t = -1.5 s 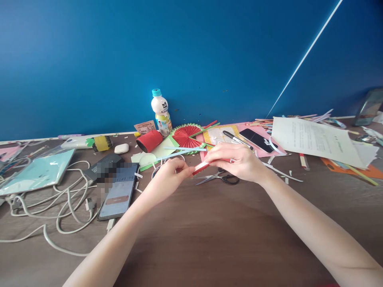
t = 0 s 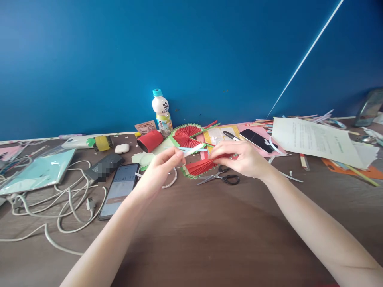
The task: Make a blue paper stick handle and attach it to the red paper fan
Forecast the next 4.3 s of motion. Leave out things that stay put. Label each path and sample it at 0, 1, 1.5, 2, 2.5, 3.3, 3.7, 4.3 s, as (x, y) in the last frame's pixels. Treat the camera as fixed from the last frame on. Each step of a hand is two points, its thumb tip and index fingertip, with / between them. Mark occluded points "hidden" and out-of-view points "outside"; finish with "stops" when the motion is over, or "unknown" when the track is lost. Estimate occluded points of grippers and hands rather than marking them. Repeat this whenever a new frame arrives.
red pleated paper fan with green edge: (201, 166) (207, 166) (207, 166) (207, 167) (206, 168) (206, 171) stops
white tape backing strip: (195, 150) (203, 162) (204, 163) (203, 165) (203, 168) (204, 169) stops
left hand: (183, 152)/(181, 164) (193, 164)/(190, 173) (194, 165)/(190, 174) (195, 168)/(192, 178) (198, 170)/(193, 183) (201, 172)/(194, 186) (203, 175)/(193, 192) (204, 174)/(185, 191)
right hand: (215, 162)/(210, 162) (214, 163)/(213, 158) (214, 164)/(209, 163) (213, 167)/(208, 167) (213, 169)/(208, 170) (210, 171)/(205, 173) (211, 171)/(206, 175) (213, 168)/(209, 169)

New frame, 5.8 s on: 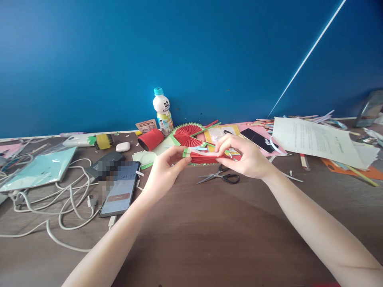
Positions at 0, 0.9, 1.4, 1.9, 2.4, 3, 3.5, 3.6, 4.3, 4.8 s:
red pleated paper fan with green edge: (206, 157) (214, 184) (216, 185) (210, 177) (209, 164) (213, 159) stops
white tape backing strip: (206, 153) (218, 179) (211, 171) (204, 164) (209, 162) (211, 159) (211, 159) (211, 159) hidden hidden
left hand: (191, 157)/(190, 153) (201, 171)/(205, 167) (203, 173)/(208, 170) (197, 164)/(199, 160) (195, 160)/(194, 159) (197, 160)/(197, 160) (199, 160)/(200, 158) (200, 160)/(200, 158) (203, 165)/(203, 164) (202, 164)/(203, 161)
right hand: (219, 160)/(220, 158) (208, 173)/(213, 173) (205, 172)/(215, 172) (207, 168)/(199, 170) (207, 166)/(199, 162) (209, 161)/(201, 159) (208, 159)/(205, 162) (208, 160)/(205, 162) (205, 164)/(206, 166) (206, 163)/(207, 163)

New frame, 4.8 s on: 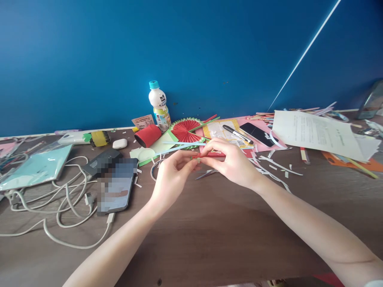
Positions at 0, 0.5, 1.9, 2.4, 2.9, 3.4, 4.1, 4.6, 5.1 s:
red pleated paper fan with green edge: (210, 155) (201, 152) (203, 157) (203, 158) (204, 158) (203, 159) (203, 159) (206, 158) (208, 154)
left hand: (199, 160)/(199, 156) (199, 160)/(198, 158) (201, 164)/(202, 162) (203, 165)/(203, 164) (203, 166)/(203, 166) (203, 164)/(204, 163) (205, 165)/(205, 164) (202, 162)/(201, 160) (196, 156)/(192, 157)
right hand: (203, 158)/(203, 159) (205, 157)/(206, 164) (204, 161)/(203, 161) (206, 162)/(207, 165) (206, 163)/(209, 168) (206, 163)/(209, 165) (212, 164)/(209, 166) (206, 160)/(208, 164) (218, 145)/(220, 148)

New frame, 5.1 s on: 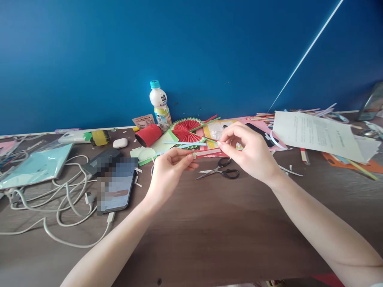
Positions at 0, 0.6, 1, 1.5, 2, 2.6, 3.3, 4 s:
red pleated paper fan with green edge: (209, 154) (210, 159) (211, 153) (185, 146) (161, 150) (177, 166) (188, 165) (188, 166)
light blue paper stick: (186, 143) (186, 143) (186, 143) (186, 143) (186, 142) (185, 143) (212, 96) (190, 127)
white tape backing strip: (208, 152) (214, 148) (218, 145) (251, 126) hidden hidden hidden hidden
left hand: (197, 156)/(193, 157) (203, 161)/(200, 162) (193, 154)/(191, 155) (170, 141)/(170, 141) (146, 132)/(152, 131) (175, 148)/(180, 148) (189, 140)/(190, 144) (187, 143)/(190, 147)
right hand: (219, 145)/(221, 148) (210, 157)/(213, 161) (224, 138)/(229, 140) (253, 129)/(246, 129) (211, 146)/(205, 148) (205, 146)/(201, 146) (200, 155)/(201, 152) (191, 162)/(189, 151)

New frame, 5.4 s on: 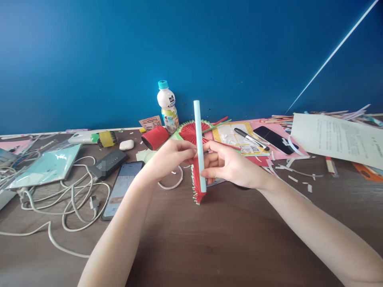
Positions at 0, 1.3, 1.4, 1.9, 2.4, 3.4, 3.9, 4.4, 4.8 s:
red pleated paper fan with green edge: (197, 178) (199, 177) (199, 177) (200, 178) (199, 177) (207, 149) (211, 152) (214, 160) (215, 159)
light blue paper stick: (200, 146) (199, 148) (200, 149) (201, 150) (201, 148) (200, 132) (209, 135) (207, 137) (209, 140)
left hand: (197, 153)/(203, 157) (199, 153)/(204, 159) (200, 153)/(204, 160) (201, 150)/(203, 160) (202, 150)/(204, 157) (206, 150)/(202, 137) (211, 153)/(209, 147) (209, 153)/(208, 147) (212, 156)/(210, 148)
right hand: (200, 178)/(199, 160) (199, 177)/(200, 153) (199, 177)/(200, 153) (200, 176)/(199, 151) (201, 175)/(197, 145) (204, 158)/(208, 144) (207, 159)/(215, 164) (202, 161)/(215, 165) (208, 162)/(221, 167)

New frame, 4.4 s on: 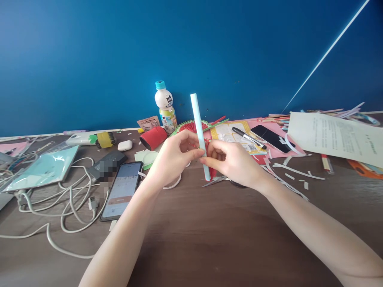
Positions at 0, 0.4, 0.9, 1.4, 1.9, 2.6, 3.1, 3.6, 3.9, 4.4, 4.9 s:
red pleated paper fan with green edge: (210, 159) (211, 158) (207, 152) (201, 148) (199, 135) (202, 133) (198, 132) (202, 134) (215, 143) (202, 148) (208, 152)
light blue paper stick: (200, 136) (202, 139) (201, 136) (189, 129) (170, 124) (174, 126) (173, 122) (188, 123) (197, 142) (198, 152) hidden
thin white tape roll: (169, 177) (169, 177) (169, 177) (169, 177) (169, 177) (169, 177) (169, 177) (169, 177) (169, 177) (182, 162) (189, 160)
left hand: (205, 152)/(204, 147) (208, 156)/(206, 147) (202, 152)/(205, 148) (197, 144)/(194, 142) (183, 132)/(177, 126) (203, 148)/(211, 145) (204, 145)/(206, 137) (188, 151)/(184, 149) (180, 183)/(175, 184) (193, 161)/(194, 165) (200, 161)/(199, 157)
right hand: (198, 161)/(211, 164) (204, 161)/(218, 166) (201, 161)/(212, 164) (199, 169)/(215, 176) (201, 153)/(214, 163) (206, 153)/(216, 165) (205, 154)/(216, 167) (208, 146)/(217, 159) (213, 151)/(223, 161) (208, 147)/(203, 149) (204, 156)/(189, 151)

